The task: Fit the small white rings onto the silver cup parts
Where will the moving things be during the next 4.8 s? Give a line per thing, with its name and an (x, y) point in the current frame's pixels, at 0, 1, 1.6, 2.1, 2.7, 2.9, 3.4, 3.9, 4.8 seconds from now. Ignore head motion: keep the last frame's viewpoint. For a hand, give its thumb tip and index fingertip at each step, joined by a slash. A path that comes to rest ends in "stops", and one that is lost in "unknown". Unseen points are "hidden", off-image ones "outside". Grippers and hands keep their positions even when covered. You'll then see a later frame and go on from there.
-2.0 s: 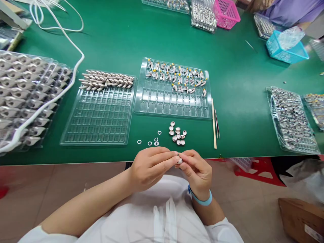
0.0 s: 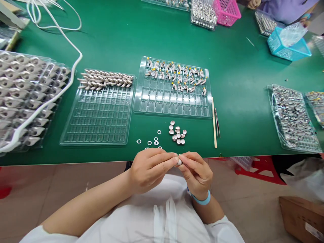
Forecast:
silver earbud-shaped part: (179, 161) (177, 161) (178, 154) (178, 155) (177, 154) (177, 154) (178, 155) (179, 162) (179, 164)
left hand: (169, 164)/(180, 162) (169, 162)/(178, 162) (172, 156)/(181, 154) (173, 158)/(181, 156) (170, 157)/(181, 155) (169, 158)/(181, 155) (170, 159)/(182, 155) (177, 166)/(175, 164) (180, 167)/(179, 165)
right hand: (181, 166)/(181, 158) (181, 167)/(180, 159) (181, 161)/(181, 151) (181, 160)/(179, 149) (179, 159)/(176, 149) (178, 160)/(175, 149) (179, 161)/(175, 151) (183, 167)/(178, 156) (182, 171)/(182, 156)

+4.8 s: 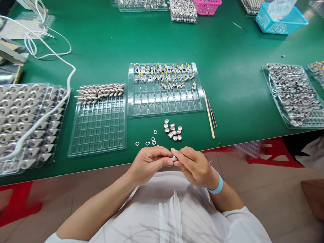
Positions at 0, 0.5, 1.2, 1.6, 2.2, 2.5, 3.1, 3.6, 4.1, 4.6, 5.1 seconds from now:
silver earbud-shaped part: (174, 158) (175, 160) (174, 161) (175, 162) (176, 158) (175, 156) (176, 155) (174, 155) (173, 151) (173, 148) (174, 151)
left hand: (175, 161)/(175, 159) (175, 163)/(173, 161) (174, 162)/(174, 153) (174, 169)/(178, 154) (171, 161)/(175, 158) (171, 160)/(176, 159) (170, 160)/(179, 156) (169, 160)/(179, 157) (167, 157)/(177, 152) (167, 152)/(176, 150) (173, 152)/(175, 149)
right hand: (179, 164)/(174, 150) (179, 165)/(173, 154) (179, 166)/(172, 155) (180, 167)/(173, 160) (180, 163)/(174, 154) (178, 162)/(173, 150) (178, 161)/(173, 151) (177, 160)/(173, 150) (176, 157)/(171, 147) (175, 154)/(170, 145) (178, 156)/(173, 145)

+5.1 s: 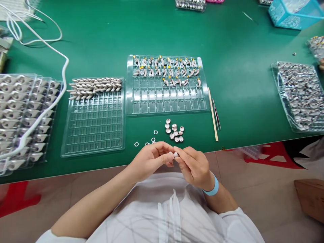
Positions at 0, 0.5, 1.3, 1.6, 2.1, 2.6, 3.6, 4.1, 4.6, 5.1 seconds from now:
silver earbud-shaped part: (176, 155) (175, 156) (174, 156) (176, 158) (176, 160) (175, 164) stops
left hand: (175, 156)/(176, 153) (177, 157)/(177, 160) (175, 156)/(177, 159) (176, 157)/(177, 160) (177, 160)/(178, 155) (175, 169)/(180, 154) (174, 173)/(183, 159) (174, 172)/(181, 156) (177, 169)/(185, 156) (178, 167)/(185, 158)
right hand: (180, 160)/(175, 149) (178, 162)/(174, 149) (177, 162)/(172, 149) (177, 163)/(172, 151) (178, 165)/(173, 154) (179, 168)/(172, 161) (179, 173)/(171, 167) (179, 170)/(172, 163) stops

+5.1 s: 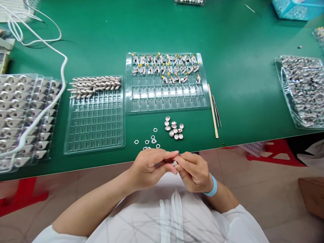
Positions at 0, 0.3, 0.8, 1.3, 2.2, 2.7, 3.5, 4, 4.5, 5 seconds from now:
silver earbud-shaped part: (175, 163) (174, 156) (152, 140) (94, 95) (92, 95) (95, 94) stops
silver part with yellow tab: (184, 79) (184, 79) (184, 79) (184, 79) (184, 79) (184, 79) (184, 79) (184, 75) (185, 107) (178, 150)
left hand: (177, 164)/(184, 154) (177, 160)/(180, 147) (144, 141)/(148, 139) (97, 97)/(95, 99) (95, 93)/(93, 103) (153, 133)/(154, 132) (162, 129)/(164, 125) (160, 129)/(163, 126) (163, 134)/(165, 126) (178, 153)/(181, 152)
right hand: (179, 167)/(171, 159) (180, 161)/(171, 152) (167, 153)/(160, 136) (180, 147)/(172, 138) (181, 146)/(173, 140) (195, 135)/(190, 131) (195, 84)/(191, 79) (182, 79)/(184, 73) (192, 108)/(187, 109) (186, 154)/(181, 153)

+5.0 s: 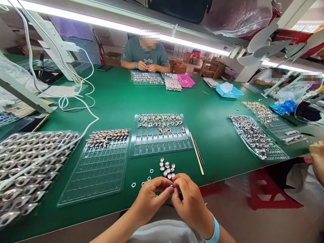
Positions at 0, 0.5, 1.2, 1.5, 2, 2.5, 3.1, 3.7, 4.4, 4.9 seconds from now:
silver part with yellow tab: (172, 186) (171, 184) (171, 185) (169, 188) (168, 191) (167, 192) (177, 186) (177, 186) (175, 182) (173, 183)
left hand: (173, 188)/(174, 188) (170, 187)/(171, 187) (167, 185)/(170, 189) (165, 187)/(167, 192) (166, 189)/(165, 196) (165, 188)/(164, 195) (148, 171)/(153, 171) (167, 173)/(165, 171) (174, 185)/(175, 180) (172, 184)/(174, 180)
right hand: (179, 190)/(174, 188) (174, 189)/(172, 186) (175, 189)/(173, 189) (174, 190)/(173, 191) (173, 192)/(172, 194) (172, 193)/(171, 195) (181, 184)/(179, 186) (181, 186)/(179, 188) (179, 181)/(179, 185) (176, 182)/(177, 187)

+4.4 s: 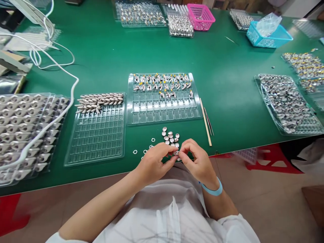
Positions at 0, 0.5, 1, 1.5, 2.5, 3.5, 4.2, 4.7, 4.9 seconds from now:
silver part with yellow tab: (177, 154) (175, 154) (175, 154) (174, 154) (171, 160) (176, 152) stops
left hand: (176, 156)/(178, 152) (174, 155)/(176, 151) (173, 156)/(178, 153) (172, 156)/(175, 152) (168, 159)/(174, 156) (174, 152)/(175, 151) stops
right hand: (182, 153)/(182, 157) (179, 153)/(180, 158) (179, 154)/(181, 159) (177, 154)/(177, 156) (176, 157)/(175, 163) (176, 156)/(174, 155) stops

